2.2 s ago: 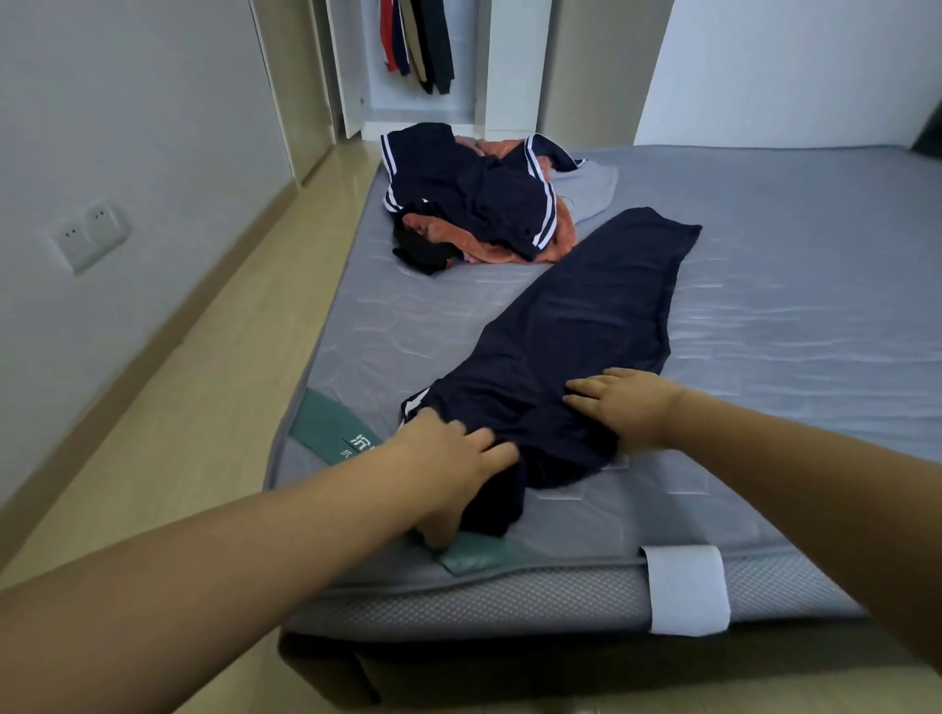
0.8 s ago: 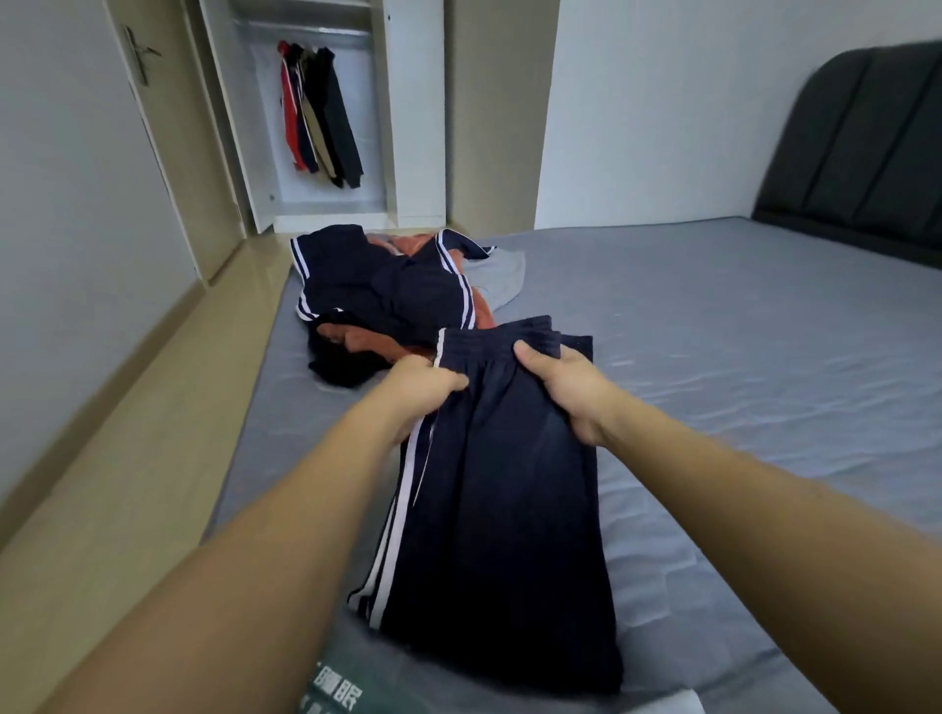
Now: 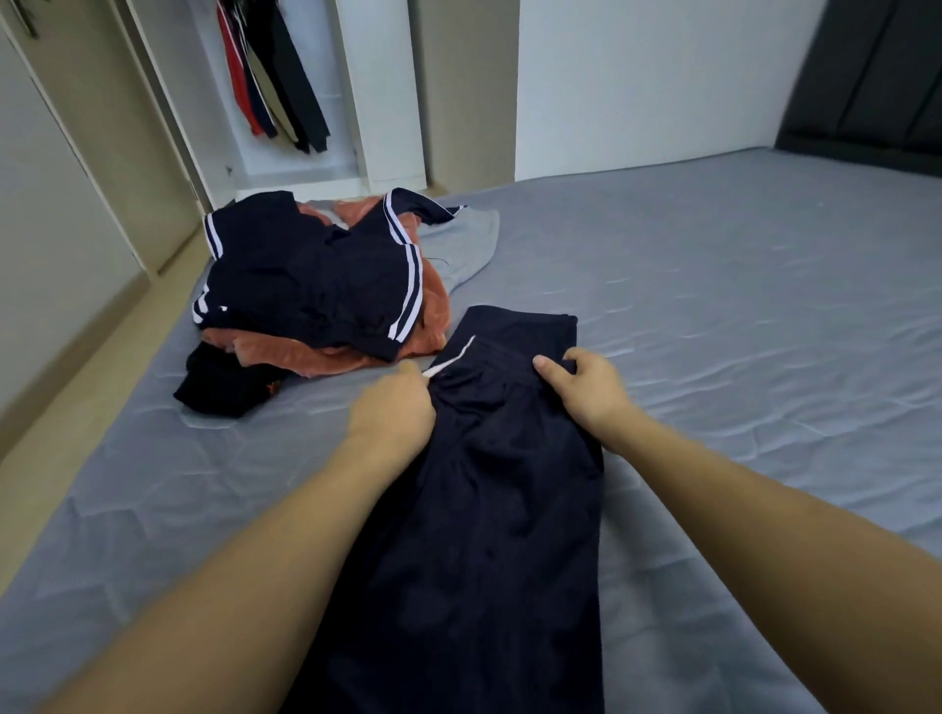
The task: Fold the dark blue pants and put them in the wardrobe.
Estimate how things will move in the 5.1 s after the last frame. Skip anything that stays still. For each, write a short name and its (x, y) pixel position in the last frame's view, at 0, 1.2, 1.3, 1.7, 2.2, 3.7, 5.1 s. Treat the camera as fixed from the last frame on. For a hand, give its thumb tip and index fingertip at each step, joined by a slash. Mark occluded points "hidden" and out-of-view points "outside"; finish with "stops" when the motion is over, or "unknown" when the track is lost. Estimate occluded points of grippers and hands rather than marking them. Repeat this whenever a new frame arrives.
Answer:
dark blue pants with white stripes: (478, 530) (516, 439) (500, 443) (471, 485) (467, 466) (480, 486) (463, 533)
left hand: (413, 381)/(404, 383) (460, 334)/(446, 348) (457, 339)/(452, 355) (374, 466)/(362, 485) (370, 482)/(366, 495) (392, 624)/(412, 506) (374, 387)/(372, 389)
right hand: (536, 354)/(556, 379) (536, 316)/(544, 299) (517, 329)/(523, 293) (473, 414)/(503, 379) (455, 499)/(489, 447) (492, 508)/(508, 457) (566, 441)/(567, 456)

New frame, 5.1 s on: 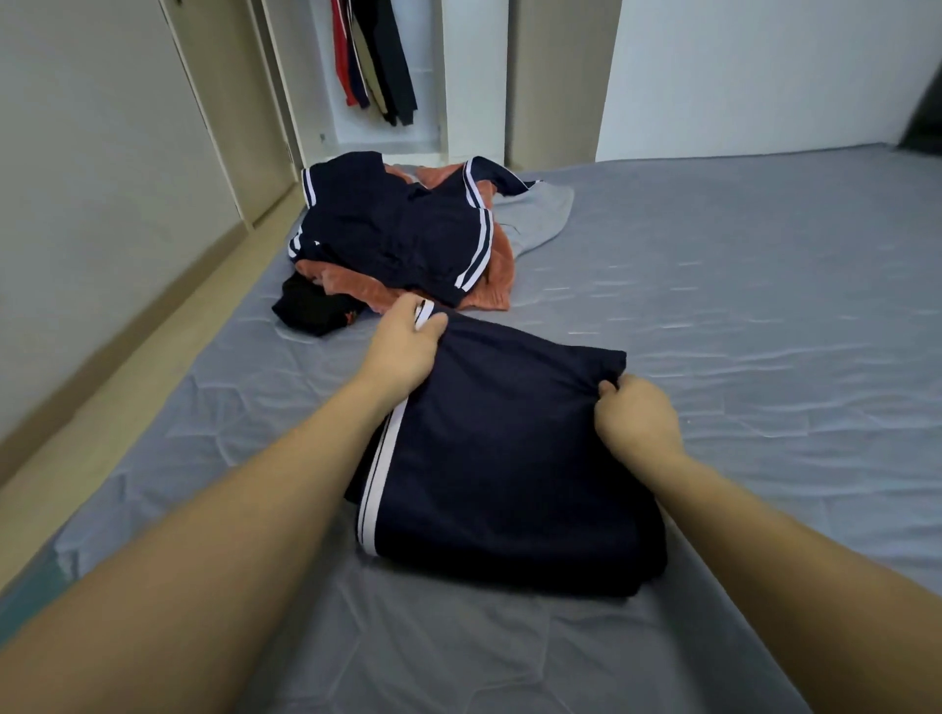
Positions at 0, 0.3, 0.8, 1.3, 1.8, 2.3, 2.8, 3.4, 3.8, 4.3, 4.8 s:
dark blue pants with white stripes: (503, 453) (505, 471) (501, 394) hidden hidden hidden outside outside outside outside outside
left hand: (442, 312)/(439, 316) (456, 381)/(450, 414) (446, 294)/(452, 321) unknown
right hand: (610, 388)/(610, 405) (566, 384)/(573, 401) (549, 282)/(538, 327) unknown

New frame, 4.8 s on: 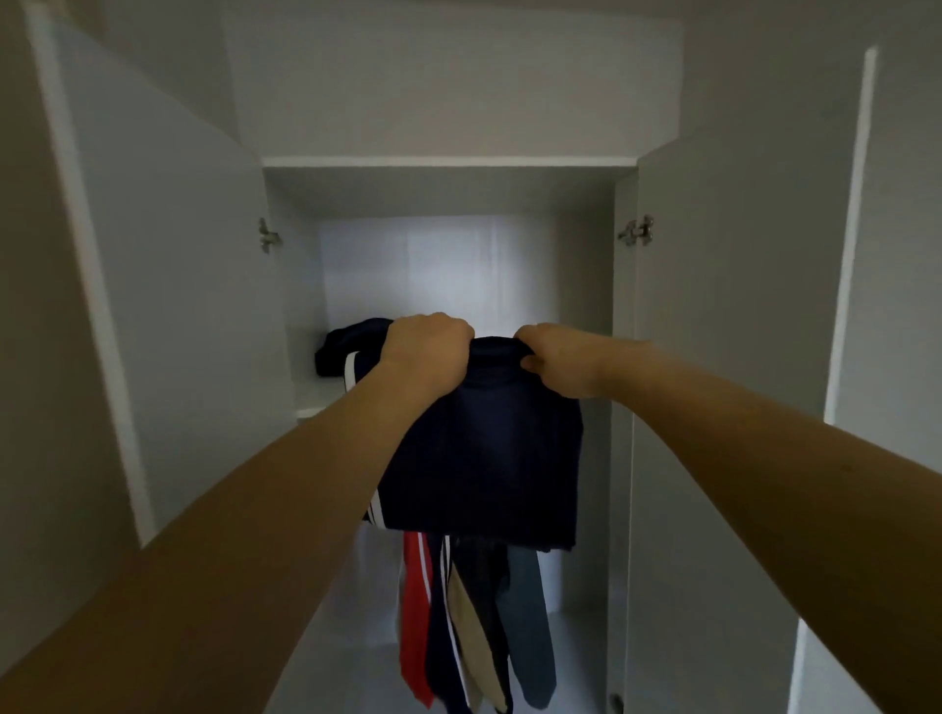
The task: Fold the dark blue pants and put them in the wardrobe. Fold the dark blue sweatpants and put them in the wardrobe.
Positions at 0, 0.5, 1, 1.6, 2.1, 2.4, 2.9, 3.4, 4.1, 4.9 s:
dark blue pants with white stripes: (478, 449) (499, 368) (480, 389) (459, 369) (461, 370) (466, 350) stops
left hand: (446, 347)/(450, 354) (473, 315)/(472, 318) (461, 356)/(462, 360) (447, 337)/(447, 332) (446, 339)/(445, 340) (463, 325)/(461, 324) (548, 328)/(549, 326) (662, 436)/(663, 427) unknown
right hand: (521, 357)/(519, 355) (517, 314)/(511, 313) (489, 356)/(489, 348) (468, 340)/(466, 337) (468, 343)/(467, 341) (494, 322)/(498, 316) (586, 342)/(597, 329) (735, 450)/(760, 429) unknown

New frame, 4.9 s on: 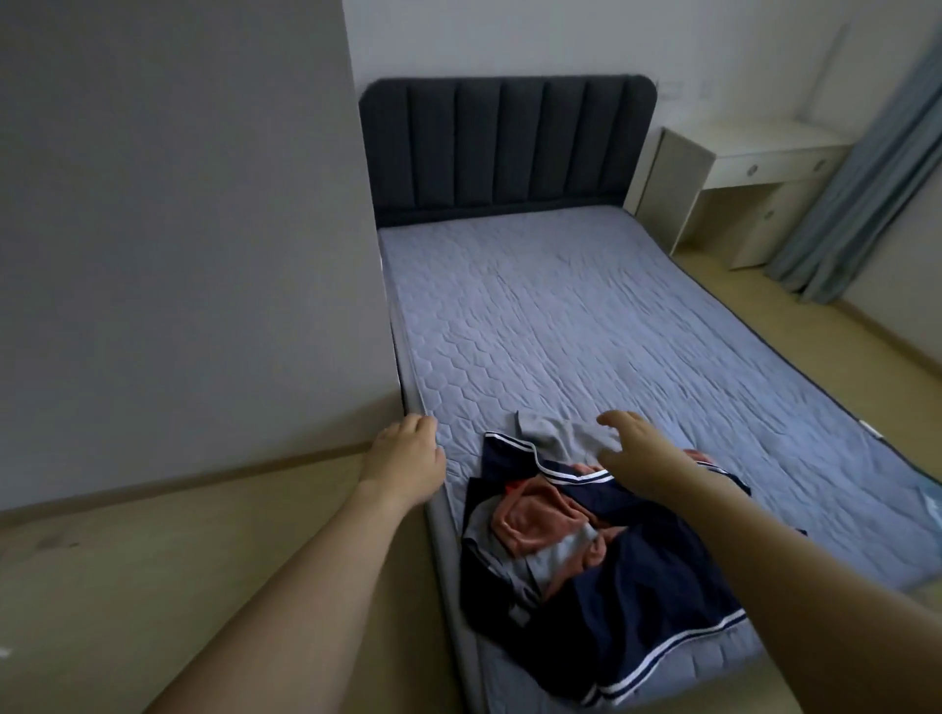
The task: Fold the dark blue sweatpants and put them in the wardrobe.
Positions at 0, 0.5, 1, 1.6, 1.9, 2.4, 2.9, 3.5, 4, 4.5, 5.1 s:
dark blue sweatpants with white stripes: (640, 574) (640, 574) (640, 574) (649, 553) (688, 463) (796, 303) outside outside outside outside outside
left hand: (437, 443)/(430, 425) (568, 436)/(557, 433) (714, 453)/(710, 455) (757, 532)/(740, 527) (797, 448)/(799, 448) outside outside outside outside outside outside
right hand: (601, 448)/(599, 418) (709, 419)/(699, 406) (752, 424)/(740, 419) (736, 466)/(729, 462) (786, 387)/(779, 382) outside outside outside outside outside outside

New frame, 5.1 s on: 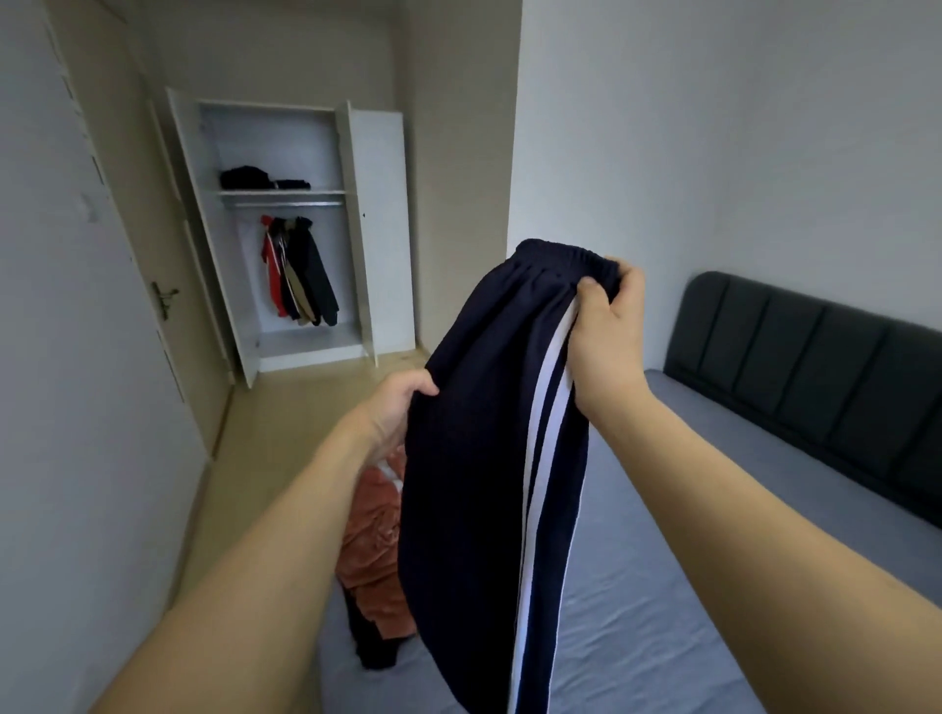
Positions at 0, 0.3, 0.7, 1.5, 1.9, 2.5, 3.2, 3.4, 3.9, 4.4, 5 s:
dark blue sweatpants with white stripes: (493, 478) (564, 518) (654, 584) (613, 662) (584, 682) (564, 702) (566, 713) (554, 704) (538, 700) (583, 707) (682, 648)
left hand: (444, 387)/(466, 389) (567, 436)/(560, 427) (637, 531)/(635, 518) (655, 708)/(668, 699) outside outside outside outside outside (482, 694)/(485, 701) (699, 589)/(702, 595)
right hand: (591, 284)/(587, 264) (713, 400)/(709, 383) (740, 541)/(751, 533) (732, 630)/(729, 619) (601, 663)/(598, 640) outside outside (512, 680)/(510, 653) (510, 669)/(518, 655) (557, 680)/(554, 651) (748, 619)/(721, 617)

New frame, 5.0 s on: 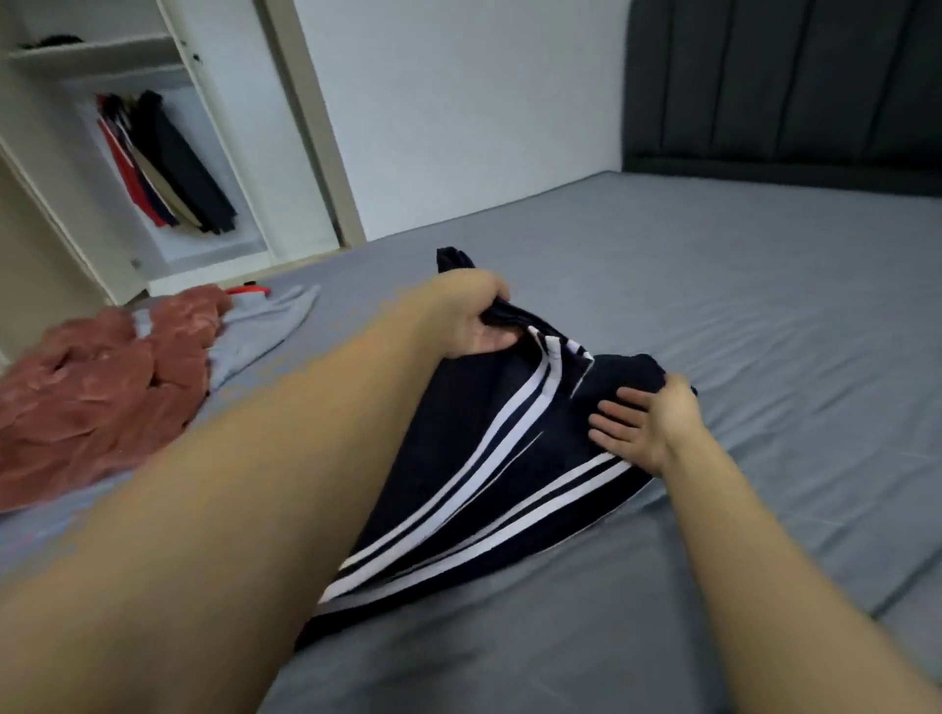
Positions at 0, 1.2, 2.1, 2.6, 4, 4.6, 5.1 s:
dark blue sweatpants with white stripes: (471, 442) (498, 479) (488, 467) (475, 507) (287, 554) (380, 530) (351, 526)
left hand: (508, 304)/(509, 310) (384, 437)/(351, 463) (335, 614)/(353, 590) (378, 506)/(353, 461) (265, 437)/(268, 432) (382, 405)/(373, 415) (418, 590)/(379, 533)
right hand: (660, 373)/(610, 392) (476, 438)/(493, 405) (489, 446)/(498, 416) (452, 544)/(462, 523) (371, 531)/(350, 573) (476, 452)/(475, 459) (398, 446)/(439, 465)

